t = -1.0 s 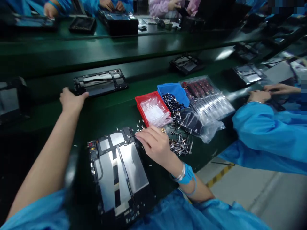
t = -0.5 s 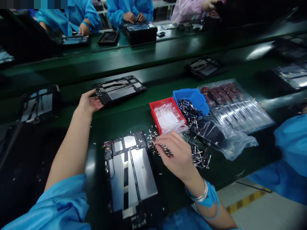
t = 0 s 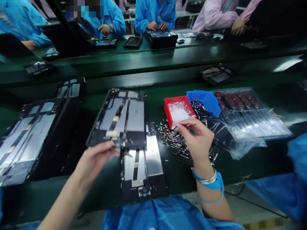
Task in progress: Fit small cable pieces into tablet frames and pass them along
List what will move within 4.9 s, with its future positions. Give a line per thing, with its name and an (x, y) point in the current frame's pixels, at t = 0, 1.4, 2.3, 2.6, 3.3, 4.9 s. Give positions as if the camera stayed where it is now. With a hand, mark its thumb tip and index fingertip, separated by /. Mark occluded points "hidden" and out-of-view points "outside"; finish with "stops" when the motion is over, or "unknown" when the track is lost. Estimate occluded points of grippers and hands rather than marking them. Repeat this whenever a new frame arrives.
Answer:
thin black cable piece: (177, 128) (123, 158) (125, 156) (125, 157) (126, 152) hidden
right hand: (177, 124)/(177, 125) (122, 150)/(123, 150) (125, 144)/(127, 143) (124, 147)/(126, 148) (127, 146)/(127, 148) (179, 150)/(173, 147)

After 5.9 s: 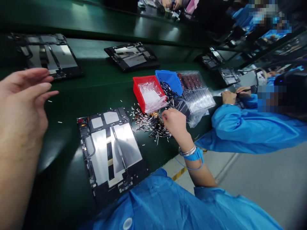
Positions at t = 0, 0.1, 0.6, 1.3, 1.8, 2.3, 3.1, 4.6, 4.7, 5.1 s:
open black tablet frame: (132, 56) (132, 56) (132, 56) (132, 56) (132, 56) (132, 56) (132, 56) (70, 53) (73, 55) (87, 54)
thin black cable piece: hidden hidden hidden hidden (166, 118) (136, 133) (121, 117) (140, 112) (144, 111) (147, 111)
right hand: (164, 116)/(162, 117) (163, 116)/(161, 117) (166, 118)/(164, 119) (165, 119)/(164, 119) (167, 118)/(168, 121) (138, 130)/(138, 130) (146, 97)/(140, 96) (140, 108)/(133, 109) (142, 108)/(136, 109) (147, 107)/(141, 107)

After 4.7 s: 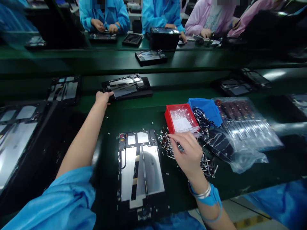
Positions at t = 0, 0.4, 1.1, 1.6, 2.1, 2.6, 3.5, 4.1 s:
open black tablet frame: (127, 87) (136, 85) (136, 89) (129, 118) (139, 183) (139, 177) stops
thin black cable piece: (175, 142) (178, 143) (182, 144) (184, 135) (133, 179) (113, 181) (114, 174) (117, 170)
left hand: (116, 90)/(115, 90) (122, 83)/(121, 84) (107, 85)/(123, 92) (111, 142)/(112, 140) outside/(127, 220) (105, 210)/(108, 193) (111, 211)/(115, 188) (111, 214)/(117, 189)
right hand: (172, 138)/(167, 138) (178, 139)/(172, 138) (180, 137)/(173, 136) (189, 133)/(189, 131) (133, 175)/(136, 170) (115, 176)/(113, 175) (121, 162)/(118, 162) (117, 161)/(117, 164)

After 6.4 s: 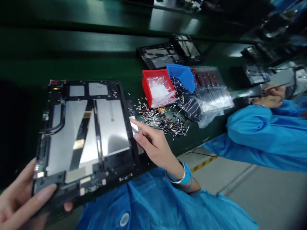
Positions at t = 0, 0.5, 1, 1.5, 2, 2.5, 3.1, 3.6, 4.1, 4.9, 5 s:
thin black cable piece: hidden hidden (180, 116) (181, 108) (133, 117) (131, 113) (123, 111) (124, 111) (125, 111) (154, 105) (153, 104)
right hand: (134, 134)/(129, 120) (184, 120)/(182, 121) (184, 118)/(183, 120) (183, 110)/(184, 112) (134, 114)/(132, 118) (133, 110)/(132, 113) (151, 88)/(147, 89) (127, 107)/(125, 111) (132, 107)/(125, 108) (152, 102)/(144, 103) (153, 100)/(147, 103)

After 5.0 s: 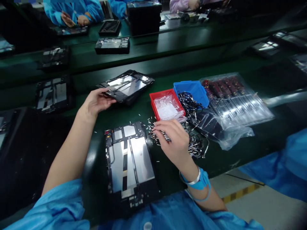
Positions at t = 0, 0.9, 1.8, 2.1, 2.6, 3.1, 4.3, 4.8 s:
thin black cable piece: (157, 132) (131, 167) (102, 163) (105, 161) (106, 160) (107, 156) hidden hidden
right hand: (157, 128)/(152, 131) (130, 156)/(135, 151) (102, 153)/(103, 154) (105, 151)/(106, 152) (106, 150)/(107, 151) (107, 149)/(108, 151) (141, 156)/(138, 141) (211, 145)/(210, 145)

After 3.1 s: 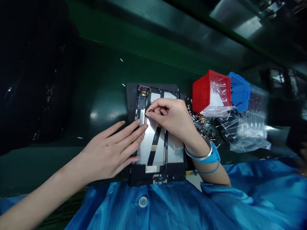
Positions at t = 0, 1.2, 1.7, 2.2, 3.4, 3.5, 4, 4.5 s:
open black tablet frame: (159, 135) hidden hidden outside stops
thin black cable piece: hidden hidden hidden (225, 132) (205, 128) (203, 126) (198, 123) (195, 122)
right hand: (147, 113)/(147, 115) (210, 138)/(193, 119) (240, 145)/(233, 145) (227, 129)/(226, 132) (206, 127)/(205, 131) (209, 124)/(208, 127) (226, 118)/(218, 117) (202, 123)/(194, 125)

